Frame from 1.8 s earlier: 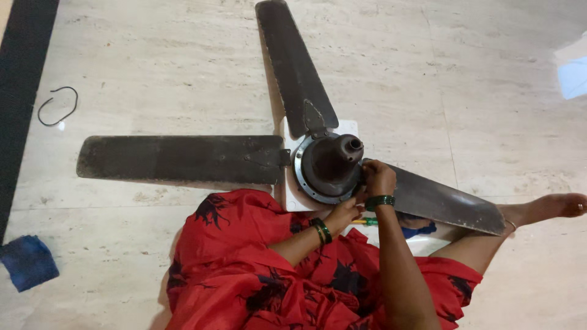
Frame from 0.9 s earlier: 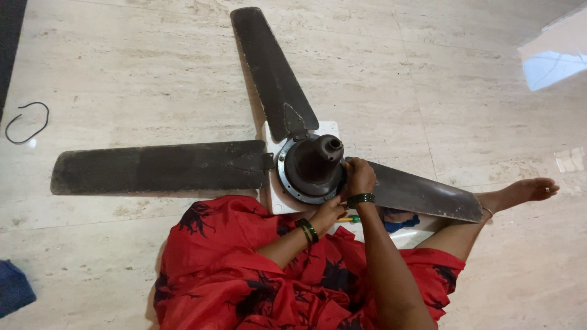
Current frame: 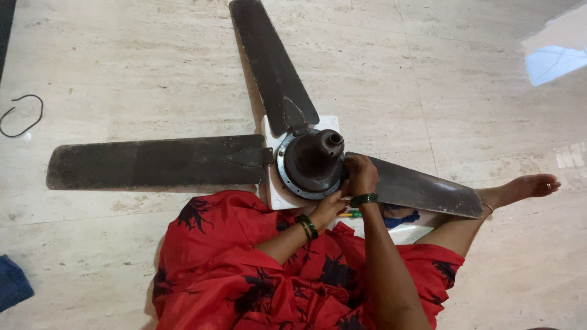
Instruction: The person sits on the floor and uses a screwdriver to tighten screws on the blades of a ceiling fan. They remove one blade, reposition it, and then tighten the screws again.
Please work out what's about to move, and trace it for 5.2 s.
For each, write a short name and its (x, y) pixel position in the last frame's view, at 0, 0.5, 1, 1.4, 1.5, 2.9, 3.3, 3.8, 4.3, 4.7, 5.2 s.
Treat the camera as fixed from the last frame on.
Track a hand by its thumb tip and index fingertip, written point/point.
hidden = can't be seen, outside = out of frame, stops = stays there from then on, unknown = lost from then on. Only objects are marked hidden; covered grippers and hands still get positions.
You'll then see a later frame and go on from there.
green-handled screwdriver: (352, 215) (352, 215) (352, 215) (352, 215) (352, 215) (352, 215) (352, 215) (352, 215) (358, 221) (384, 212) (395, 181)
left hand: (345, 202)/(352, 197) (345, 203)/(352, 193) (346, 203)/(353, 195) (346, 206)/(354, 193) (346, 206)/(354, 192) (347, 208)/(355, 192) (347, 206)/(354, 194) (349, 204)/(351, 189) (349, 203)/(351, 190) (354, 215)/(357, 199) (348, 204)/(350, 197)
right hand: (351, 162)/(348, 158) (349, 165)/(345, 161) (350, 165)/(345, 162) (348, 164)/(348, 160) (348, 165)/(348, 161) (346, 176)/(344, 172) (346, 174)/(350, 176) (370, 204)/(374, 205) (367, 222)/(365, 219) (397, 218)/(402, 207) (412, 179)/(431, 168)

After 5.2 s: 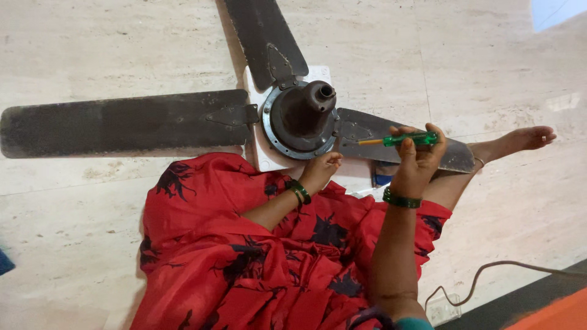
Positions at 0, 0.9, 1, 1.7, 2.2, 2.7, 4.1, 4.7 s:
green-handled screwdriver: (391, 140) (372, 125) (371, 125) (369, 124) (366, 122) stops
left hand: (338, 163)/(341, 155) (342, 173)/(347, 151) stops
right hand: (409, 138)/(430, 125) (385, 119)/(413, 109) (385, 118)/(412, 109) (379, 116)/(408, 108) (378, 111)/(403, 94) (397, 104)/(399, 86) (389, 99)/(396, 99) (384, 105)/(397, 101)

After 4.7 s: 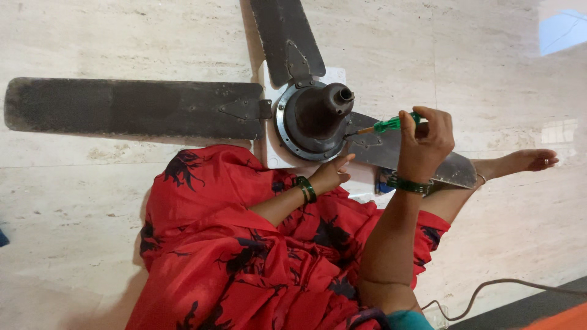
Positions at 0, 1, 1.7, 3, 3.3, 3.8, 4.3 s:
right hand: (402, 112)/(416, 110) (408, 124)/(411, 107) (400, 122)/(414, 115) (396, 125)/(412, 116) (398, 125)/(414, 116) (403, 125)/(413, 114) (426, 123)/(429, 114)

